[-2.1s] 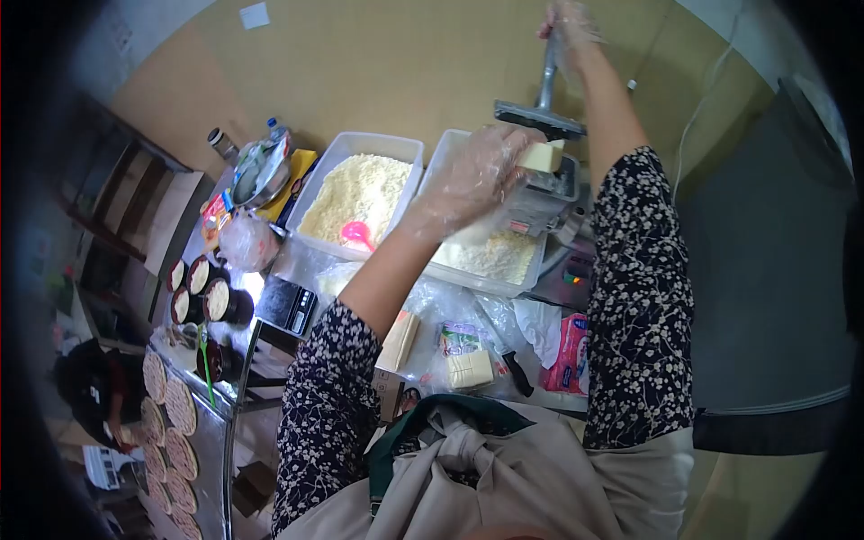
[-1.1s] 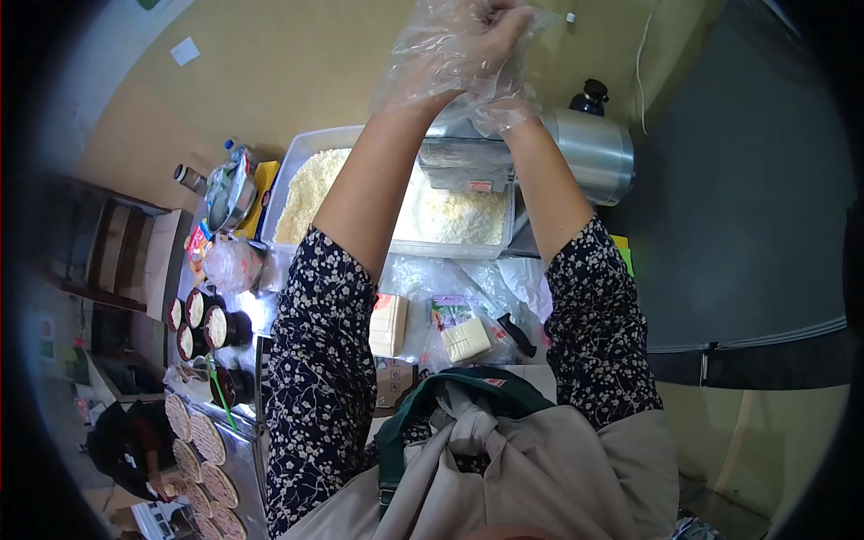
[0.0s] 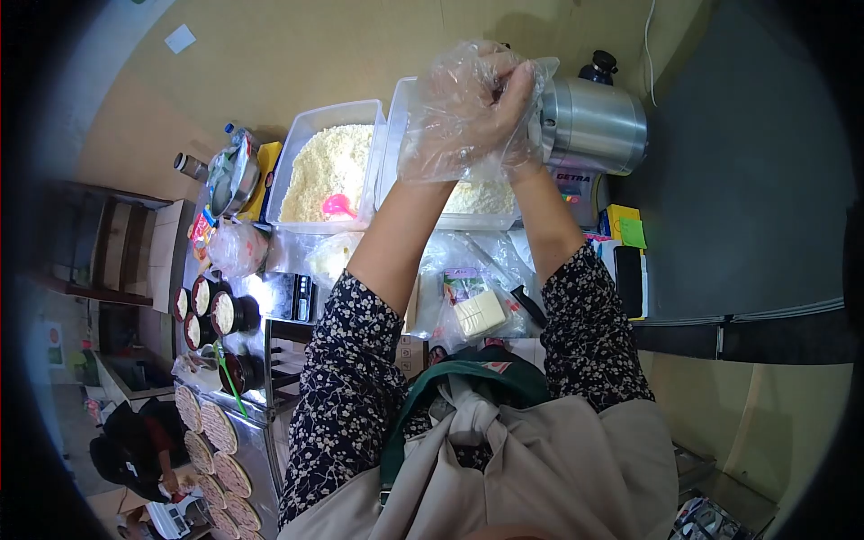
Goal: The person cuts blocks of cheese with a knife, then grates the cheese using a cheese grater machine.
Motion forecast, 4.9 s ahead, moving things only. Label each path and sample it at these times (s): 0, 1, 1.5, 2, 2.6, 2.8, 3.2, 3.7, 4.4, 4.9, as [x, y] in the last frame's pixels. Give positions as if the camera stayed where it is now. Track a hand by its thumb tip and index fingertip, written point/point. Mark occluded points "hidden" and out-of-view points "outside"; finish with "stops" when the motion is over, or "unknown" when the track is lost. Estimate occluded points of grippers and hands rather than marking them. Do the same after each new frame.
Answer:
metal grater press lever with pusher plate: hidden hidden hidden hidden [458, 106] [442, 92] [468, 65] [486, 30] [483, 33] [475, 91]
cut block of cheese: [477, 306] [477, 306] [477, 306] [477, 306] [477, 302] [477, 301] [477, 299] [452, 277] [478, 118] hidden
left hand: [527, 69]/[517, 71] [524, 68]/[515, 70] [517, 97]/[509, 101] [496, 129]/[490, 85] [497, 313]/[483, 275] [494, 309]/[487, 279] [482, 299]/[481, 277] [455, 276]/[453, 251] [479, 127]/[471, 107] [478, 3]/outside
right hand: [504, 63]/[470, 62] [490, 70]/[458, 72] [461, 101]/[449, 100] [458, 93]/[459, 97] [469, 99]/[459, 105] [467, 41]/[468, 74] outside outside outside outside

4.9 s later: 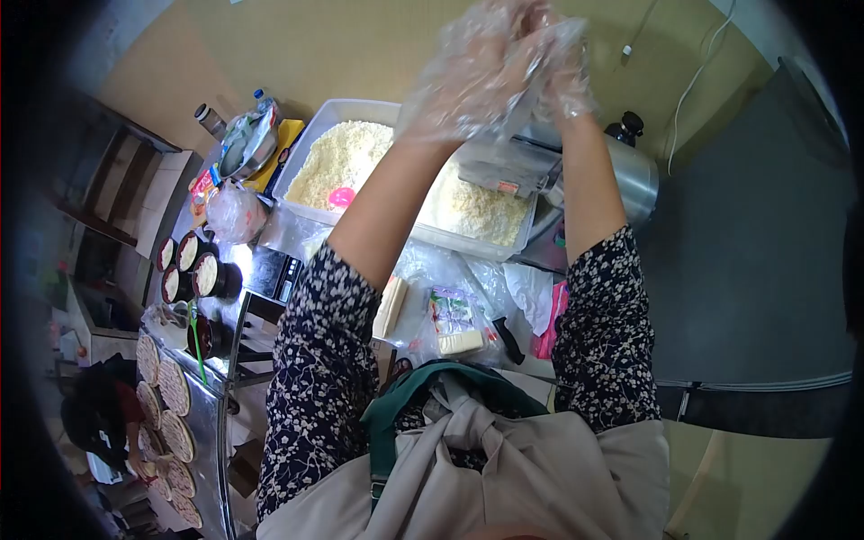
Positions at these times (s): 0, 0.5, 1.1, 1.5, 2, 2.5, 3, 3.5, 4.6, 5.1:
metal grater press lever with pusher plate: [529, 119] hidden hidden hidden hidden hidden hidden [505, 120] [502, 102] [526, 81]
small cut piece of cheese: [471, 340] [471, 340] [471, 340] [471, 340] [471, 340] [471, 340] [471, 340] [471, 340] [462, 308] [469, 329]
left hand: [570, 44]/[554, 30] [582, 56]/[565, 56] [551, 98]/[543, 92] [543, 114]/[538, 107] [529, 118]/[535, 121] [521, 133]/[530, 134] [521, 135]/[527, 133] [458, 292]/[453, 260] [466, 321]/[458, 303] [464, 346]/[459, 320]
right hand: [549, 15]/[532, 30] [537, 47]/[526, 45] [504, 91]/[496, 91] [529, 102]/[496, 115] [488, 130]/[484, 112] [492, 153]/[489, 116] [487, 140]/[497, 112] [486, 108]/[487, 109] [524, 24]/[519, 53] outside/[546, 3]

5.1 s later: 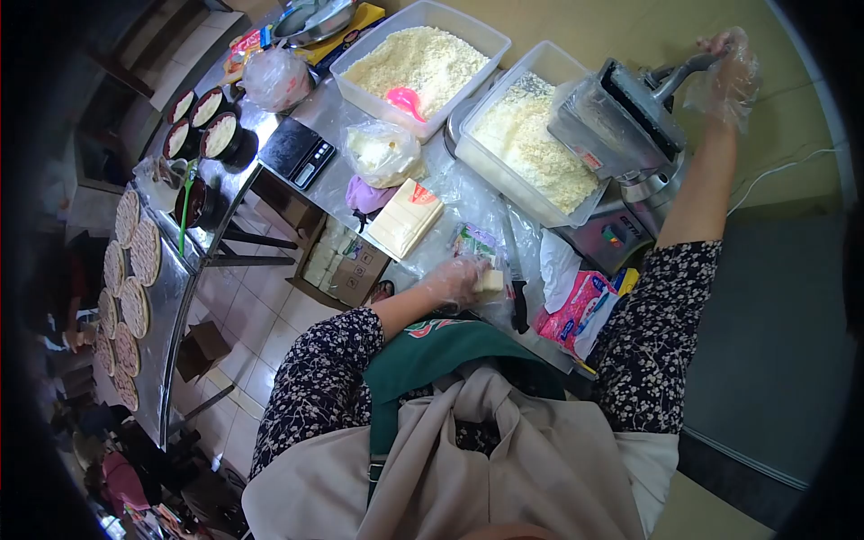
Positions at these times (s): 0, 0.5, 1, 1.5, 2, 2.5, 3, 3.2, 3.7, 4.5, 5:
metal grater press lever with pusher plate: [667, 86] [688, 54] hidden hidden hidden hidden hidden hidden hidden hidden hidden
small cut piece of cheese: hidden hidden hidden [476, 265] [466, 251] [532, 138] [636, 107] [633, 106] [626, 103] stops
small cut piece of cheese: [491, 281] [490, 273] [490, 272] [491, 263] [504, 226] [508, 232] [513, 238] [592, 231] [664, 120] [651, 129] [651, 129]
clear plastic cheese wrapper with red print: [475, 270] [475, 270] [475, 270] [475, 283] [480, 279] [485, 270] [485, 270] [485, 270] [485, 270] [462, 266] [465, 255]
left hand: [481, 296]/[484, 268] [485, 289]/[484, 263] [487, 289]/[479, 260] [487, 281]/[479, 255] [480, 252]/[471, 234] [552, 131]/[556, 108] [650, 120]/[657, 101] [617, 139]/[639, 115] [440, 280]/[422, 286] [443, 277]/[442, 270] [466, 264]/[456, 261]
right hand: [736, 35]/[721, 42] [710, 0]/outside [543, 254]/[557, 261] [494, 293]/[492, 300] [499, 297]/[502, 295] [503, 231]/[498, 211] [516, 246]/[522, 233] [586, 246]/[603, 217] [667, 126]/[681, 103] [470, 276]/[470, 253] [476, 263]/[487, 234]

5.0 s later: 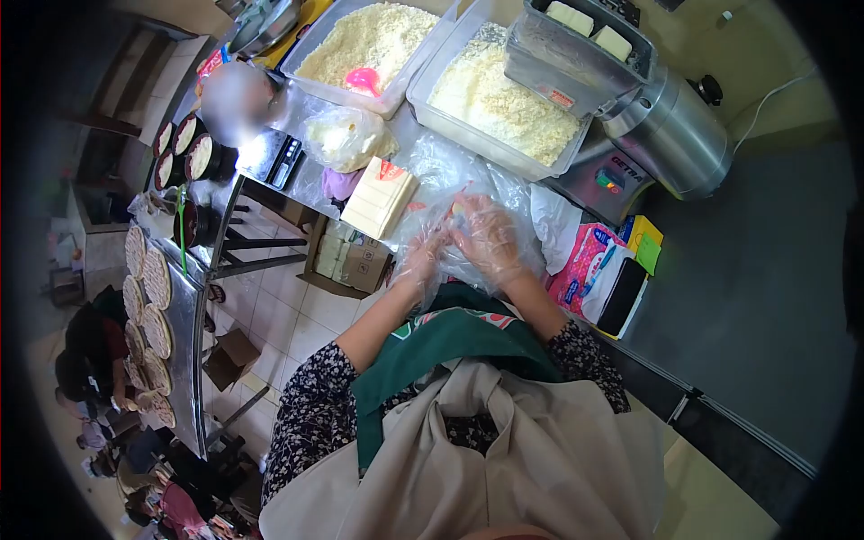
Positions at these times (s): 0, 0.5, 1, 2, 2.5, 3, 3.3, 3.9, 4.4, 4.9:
clear plastic cheese wrapper with red print: [445, 224] [434, 141] [454, 152] [461, 153] [464, 153] [469, 150] [470, 149] [434, 130] [434, 99] [387, 93]
left hand: [445, 233]/[439, 232] [430, 133]/[441, 127] [433, 131]/[441, 127] [427, 153]/[416, 138] [447, 165]/[430, 148] [451, 164]/[432, 126] [439, 156]/[431, 114] [411, 146]/[399, 103] [400, 97]/[410, 54] [360, 100]/[351, 76]
right hand: [452, 231]/[459, 199] [447, 135]/[450, 114] [458, 120]/[458, 113] [482, 128]/[482, 122] [491, 125]/[486, 127] [504, 145]/[501, 139] [514, 135]/[512, 132] [502, 116]/[500, 115] [492, 100]/[492, 97] [507, 94]/[507, 98]

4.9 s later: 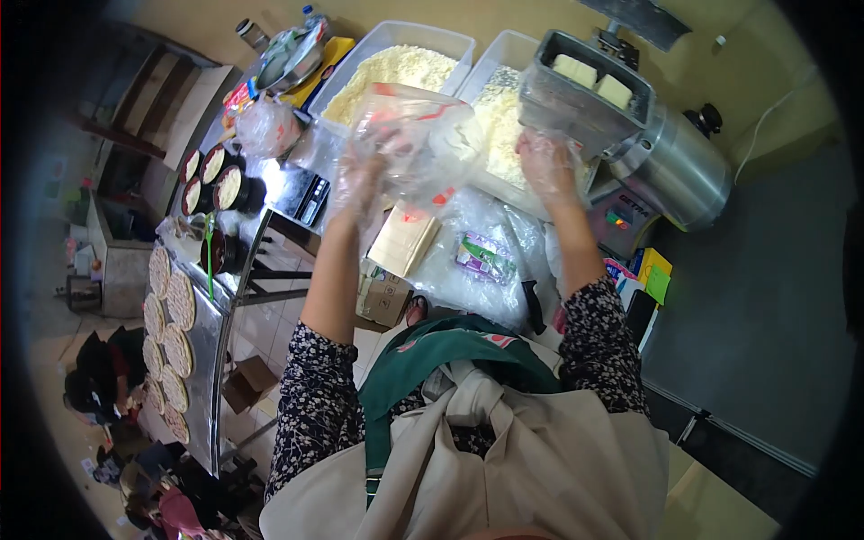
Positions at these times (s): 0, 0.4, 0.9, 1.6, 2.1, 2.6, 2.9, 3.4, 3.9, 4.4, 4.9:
metal grater press lever with pusher plate: [640, 18] [640, 18] [640, 18] [640, 18] [640, 18] [640, 18] [640, 18] [640, 18] [646, 5] [604, 62] [603, 70]
clear plastic cheese wrapper with red print: [413, 143] [348, 197] [356, 206] [249, 132] [251, 136] hidden hidden hidden hidden hidden hidden
left hand: [390, 151]/[380, 126] [317, 207]/[329, 198] [330, 229]/[341, 220] [236, 130]/[232, 123] [232, 127]/[239, 131] [238, 127]/[245, 127] [242, 128]/[249, 129] [224, 119]/[228, 120] [214, 76]/[203, 53] outside [704, 19]/outside
right hand: [520, 142]/[521, 145] [402, 246]/[400, 200] [362, 219]/[361, 189] [246, 121]/[244, 108] [258, 138]/[256, 128] [277, 140]/[278, 129] [257, 145]/[261, 136] [244, 75]/[245, 66] outside outside outside

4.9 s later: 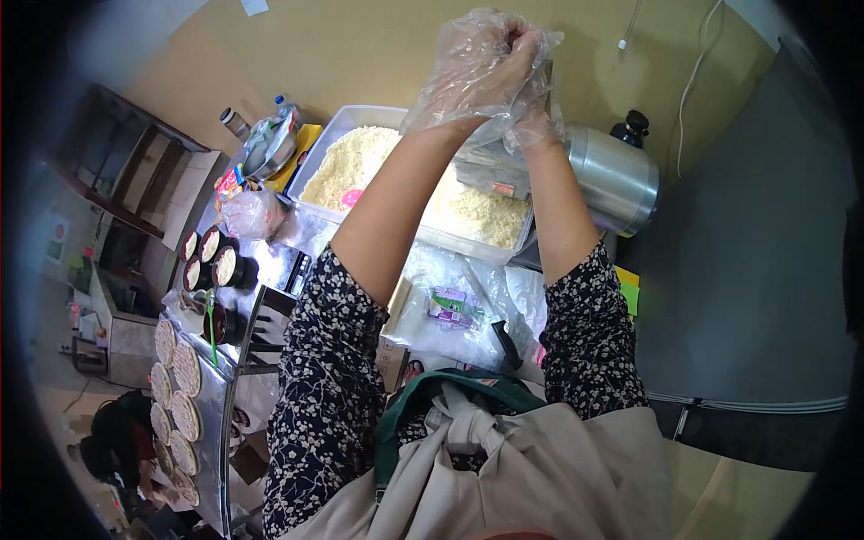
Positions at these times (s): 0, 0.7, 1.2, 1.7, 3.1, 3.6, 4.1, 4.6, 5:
metal grater press lever with pusher plate: [505, 119] hidden hidden hidden [508, 131] [505, 139] [509, 132] [508, 104] [558, 86]
left hand: [539, 46]/[525, 32] [528, 98]/[522, 94] [523, 125]/[516, 121] [522, 146]/[515, 140] [426, 160]/[417, 126] [395, 307]/[391, 290] [420, 296]/[422, 281] [443, 246]/[454, 228] [456, 245]/[461, 240]
right hand: [472, 62]/[488, 38] [512, 93]/[490, 92] [509, 125]/[493, 113] [489, 143]/[479, 133] [472, 128]/[472, 129] [476, 137]/[470, 138] [479, 130]/[474, 140] [509, 14]/[503, 44] outside

